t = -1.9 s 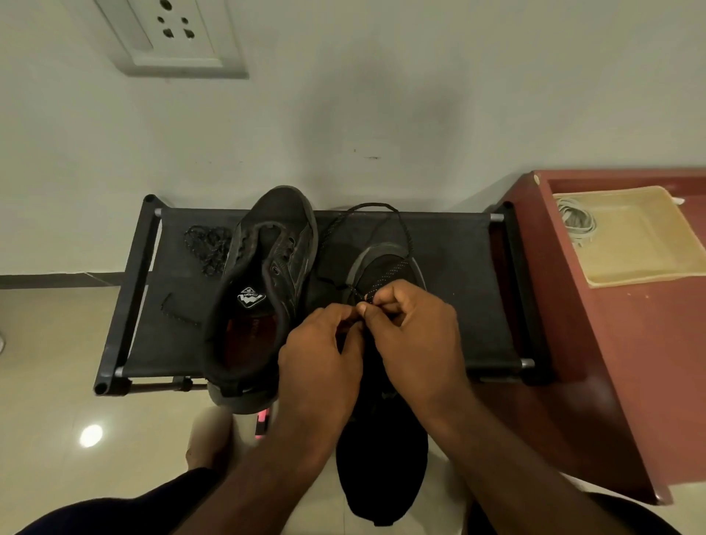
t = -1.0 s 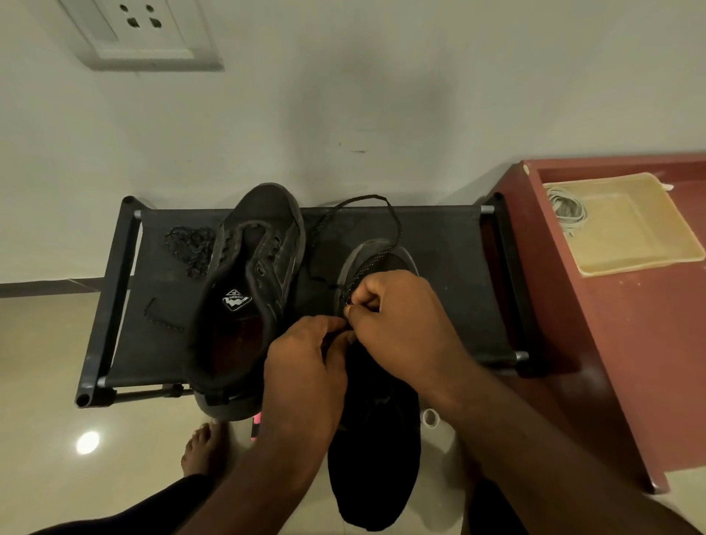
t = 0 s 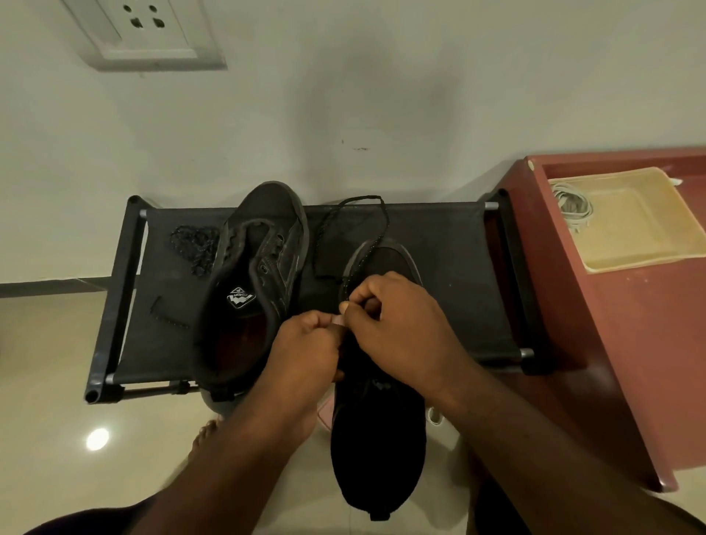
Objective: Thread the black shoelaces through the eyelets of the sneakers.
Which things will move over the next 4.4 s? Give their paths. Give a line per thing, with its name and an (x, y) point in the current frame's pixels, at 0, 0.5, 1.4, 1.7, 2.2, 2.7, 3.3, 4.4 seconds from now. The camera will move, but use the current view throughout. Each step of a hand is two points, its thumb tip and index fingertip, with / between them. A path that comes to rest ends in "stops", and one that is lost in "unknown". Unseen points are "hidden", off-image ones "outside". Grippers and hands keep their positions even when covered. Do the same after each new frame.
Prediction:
black sneaker: (379, 377) (377, 372) (378, 369) (381, 366) (379, 366) (379, 366) (380, 365) (382, 349)
black shoelace: (353, 276) (331, 282) (348, 294) (346, 293) (312, 332) (352, 307) (376, 288) (385, 276)
left hand: (345, 323)/(360, 326) (317, 273)/(337, 280) (343, 261)/(363, 284) (343, 296)/(347, 305) (303, 255)/(311, 309) (361, 317)/(349, 314) (359, 292)/(350, 308) (363, 281)/(363, 307)
right hand: (342, 302)/(346, 306) (356, 306)/(350, 299) (352, 304)/(353, 287) (352, 307)/(358, 270) (356, 303)/(356, 292) (357, 303)/(359, 267) (412, 281)/(402, 259) (405, 286)/(409, 300)

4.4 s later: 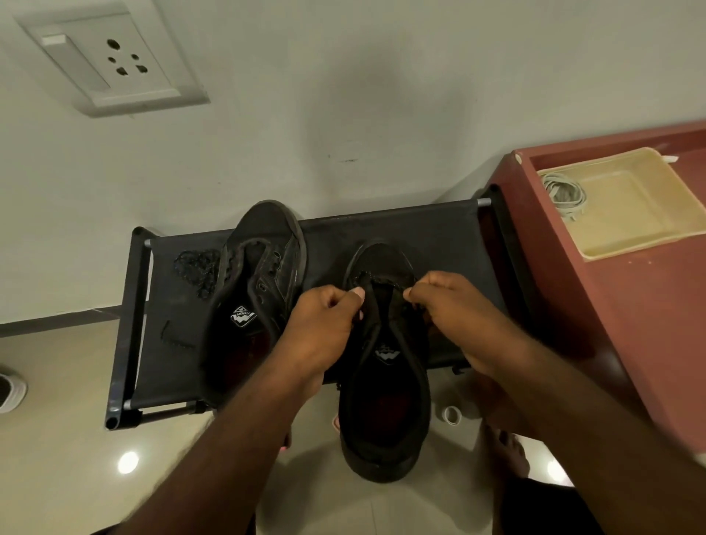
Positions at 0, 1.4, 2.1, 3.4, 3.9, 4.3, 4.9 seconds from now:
black shoelace: (381, 283) (371, 285) (384, 291) (355, 249) (358, 268) (406, 274) (374, 260)
left hand: (360, 290)/(362, 315) (353, 293)/(355, 300) (382, 300)/(392, 273) (298, 239)/(301, 229) (333, 243)/(349, 262) (375, 295)/(363, 285) (387, 339)/(357, 308)
right hand: (402, 291)/(407, 305) (393, 283)/(396, 303) (380, 276)/(388, 310) (408, 264)/(394, 253) (383, 284)/(374, 267) (461, 234)/(445, 238) (402, 252)/(394, 253)

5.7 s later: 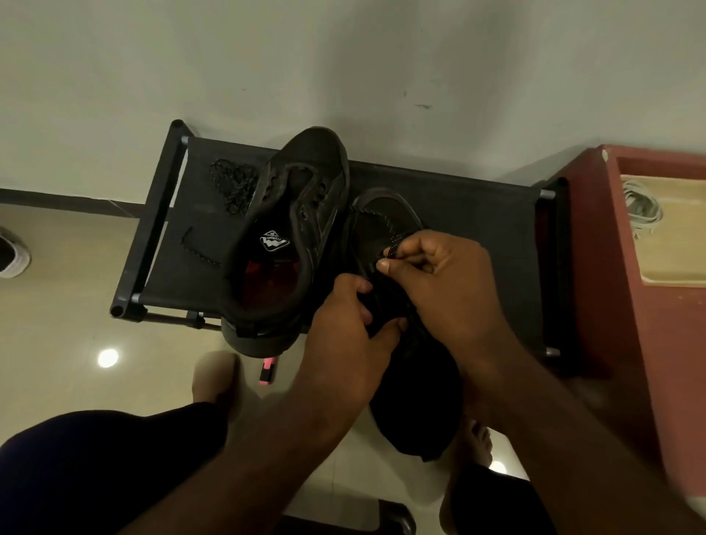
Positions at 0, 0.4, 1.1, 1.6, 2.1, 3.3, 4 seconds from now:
black sneaker: (404, 325) (403, 324) (401, 324) (400, 325) (401, 326) (417, 322) (418, 317)
black shoelace: (389, 237) (386, 236) (385, 239) (379, 247) (385, 258) (413, 258) (410, 248)
left hand: (402, 315)/(376, 284) (406, 321)/(378, 284) (408, 320)/(373, 281) (409, 329)/(373, 284) (416, 326)/(374, 269) (398, 322)/(398, 245) (395, 316)/(398, 244)
right hand: (385, 261)/(387, 262) (381, 258)/(383, 259) (382, 260)/(389, 265) (382, 268)/(385, 274) (394, 261)/(400, 252) (429, 251)/(440, 244) (413, 256)/(406, 261)

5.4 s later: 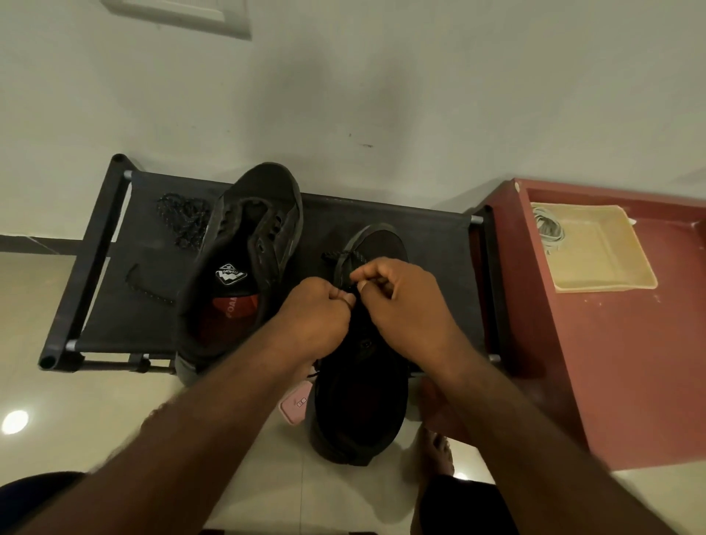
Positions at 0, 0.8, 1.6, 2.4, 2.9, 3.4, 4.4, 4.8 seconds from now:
black sneaker: (364, 344) (363, 346) (362, 346) (361, 349) (366, 340) (370, 339) (370, 357) (373, 358)
black shoelace: (353, 278) (343, 276) (347, 266) (339, 284) (358, 271) (373, 269) (397, 295) (406, 298)
left hand: (353, 298)/(358, 316) (344, 290)/(337, 294) (331, 233)/(345, 243) (332, 288)/(323, 304) (358, 272)/(346, 298) (374, 310)/(367, 301) (415, 334)/(393, 340) (392, 298)/(357, 272)
right hand: (362, 280)/(347, 276) (356, 296)/(358, 245) (353, 290)/(344, 265) (349, 293)/(347, 267) (366, 287)/(377, 250) (396, 243)/(403, 279) (413, 226)/(384, 249) (421, 241)/(421, 232)

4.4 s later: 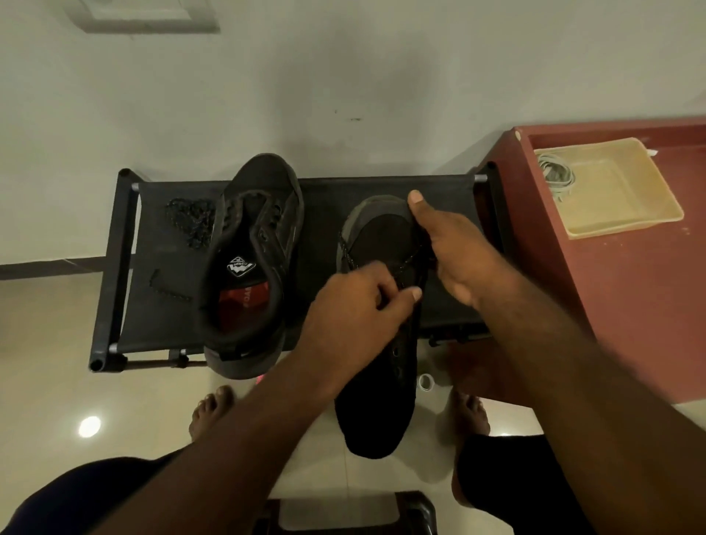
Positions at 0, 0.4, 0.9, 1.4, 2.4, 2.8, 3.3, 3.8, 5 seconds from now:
black sneaker: (381, 325) (385, 327) (383, 327) (377, 325) (379, 323) (379, 321) (379, 321) (382, 318) (372, 303)
black shoelace: (403, 265) (412, 266) (418, 266) (385, 263) (354, 250) (350, 235) (359, 269) (362, 264) (402, 220)
left hand: (421, 298)/(401, 307) (396, 267)/(359, 247) (400, 277)/(349, 226) (374, 275)/(350, 282) (353, 267)/(344, 286) (309, 186)/(316, 218) (347, 277)/(340, 261) (341, 273)/(348, 273) (344, 237)/(330, 204)
right hand: (409, 194)/(384, 221) (419, 208)/(419, 199) (429, 206)/(434, 176) (412, 229)/(422, 191) (357, 289)/(378, 221) (360, 290)/(372, 229) (357, 285)/(377, 223) (366, 282)/(380, 242) (482, 182)/(481, 163)

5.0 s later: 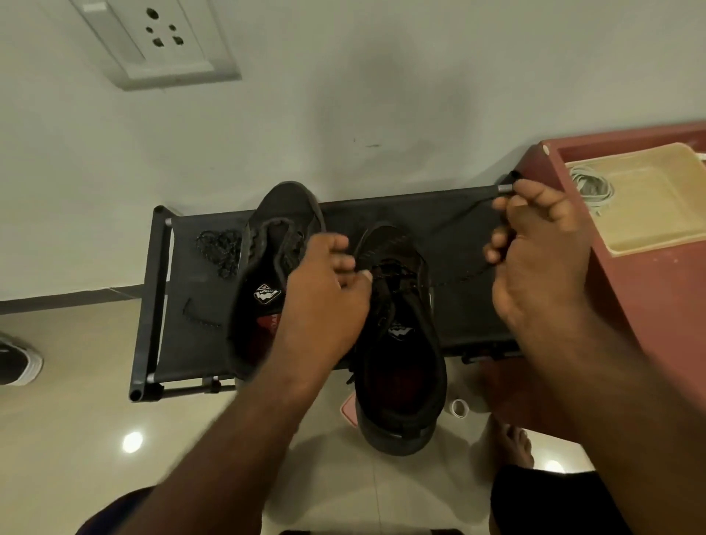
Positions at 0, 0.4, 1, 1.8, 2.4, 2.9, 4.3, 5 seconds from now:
black sneaker: (396, 334) (394, 335) (394, 335) (394, 336) (396, 336) (396, 337) (405, 348) (406, 347)
black shoelace: (425, 245) (388, 271) (383, 273) (384, 275) (404, 271) (395, 270) (402, 241) (402, 243)
left hand: (364, 267)/(350, 233) (375, 286)/(366, 296) (367, 290)/(375, 296) (375, 286)/(375, 291) (370, 290)/(377, 271) (371, 260)/(392, 255) (431, 299)/(412, 286) (429, 301)/(418, 265)
right hand: (508, 204)/(506, 184) (401, 277)/(403, 241) (392, 277)/(400, 238) (392, 276)/(399, 239) (425, 242)/(417, 223) (407, 269)/(398, 258) (449, 245)/(436, 249) (418, 270)/(422, 272)

